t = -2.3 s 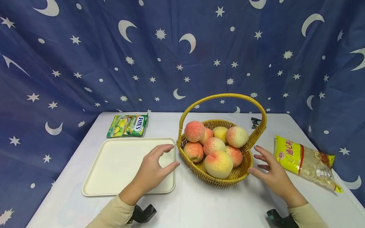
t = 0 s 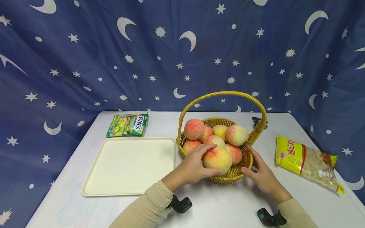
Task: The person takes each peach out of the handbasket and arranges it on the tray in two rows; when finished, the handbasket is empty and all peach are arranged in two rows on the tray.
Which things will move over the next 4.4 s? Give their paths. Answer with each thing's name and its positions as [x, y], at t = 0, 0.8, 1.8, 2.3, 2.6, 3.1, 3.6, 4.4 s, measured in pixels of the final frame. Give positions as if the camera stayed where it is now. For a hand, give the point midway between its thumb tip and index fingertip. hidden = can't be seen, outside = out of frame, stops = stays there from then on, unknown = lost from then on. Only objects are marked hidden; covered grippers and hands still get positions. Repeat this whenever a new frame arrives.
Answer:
yellow peach with red blush: [217, 160] [204, 155] [158, 147] [155, 146] [154, 145] [158, 143] [164, 144] [166, 143]
left hand: [218, 158] [205, 153] [158, 145] [154, 143] [154, 141] [159, 140] [166, 140] [165, 140]
right hand: [243, 156] [244, 156] [242, 155] [241, 152] [241, 151] [240, 148] stops

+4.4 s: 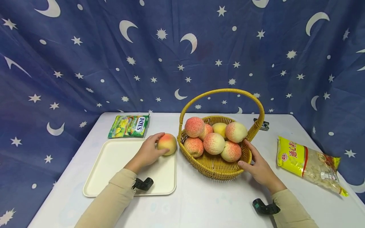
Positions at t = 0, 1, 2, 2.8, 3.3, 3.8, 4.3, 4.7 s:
pink speckled peach: [194, 127] [194, 127] [194, 127] [194, 127] [196, 127] [197, 128] [200, 127] [204, 132]
left hand: [166, 141] [168, 139] [200, 142] [203, 125] [202, 123] [201, 124] [202, 124] [205, 128]

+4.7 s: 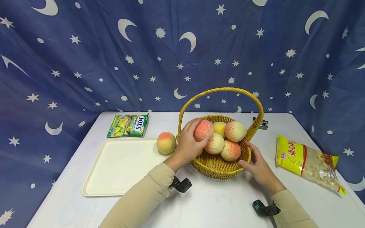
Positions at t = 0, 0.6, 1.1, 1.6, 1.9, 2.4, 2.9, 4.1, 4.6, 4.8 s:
pink speckled peach: [203, 131] [193, 141] [175, 146] [166, 155] [164, 163] [163, 174] [165, 178] stops
left hand: [204, 127] [195, 138] [176, 143] [168, 152] [165, 161] [165, 172] [167, 176] [166, 174] [166, 175] [165, 172]

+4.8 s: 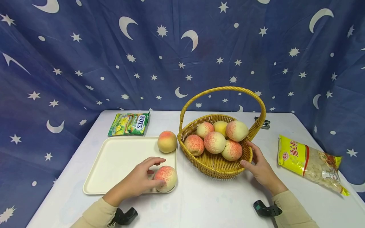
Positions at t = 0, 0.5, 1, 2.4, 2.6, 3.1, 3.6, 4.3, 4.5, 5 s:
cream and red speckled peach: [214, 142] [214, 142] [214, 142] [215, 143] [215, 143] [215, 145] [214, 146] [204, 146] [201, 146] [191, 147]
left hand: [166, 171] [177, 156] [208, 143] [216, 140] [216, 140] [216, 141] [214, 144] [206, 143] [202, 144] [193, 145]

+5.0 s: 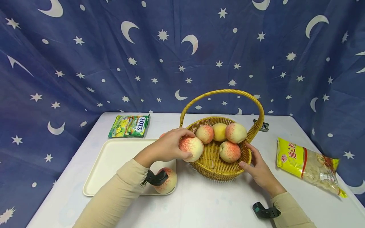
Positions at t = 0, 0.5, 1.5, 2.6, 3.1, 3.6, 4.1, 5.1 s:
cream and red speckled peach: [191, 149] [192, 149] [190, 146] [152, 142] [146, 142] [145, 143] [147, 144] [148, 142]
left hand: [193, 146] [196, 146] [194, 143] [154, 137] [148, 137] [148, 137] [149, 138] [151, 137]

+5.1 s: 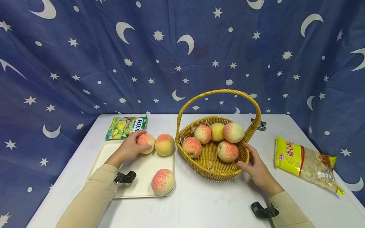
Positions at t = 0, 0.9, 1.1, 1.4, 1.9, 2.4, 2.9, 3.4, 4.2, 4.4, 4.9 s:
left hand: [148, 138] [150, 139] [149, 138] [149, 138] [149, 138] [151, 135] [162, 140] [185, 147] [218, 132] [225, 129] [234, 127]

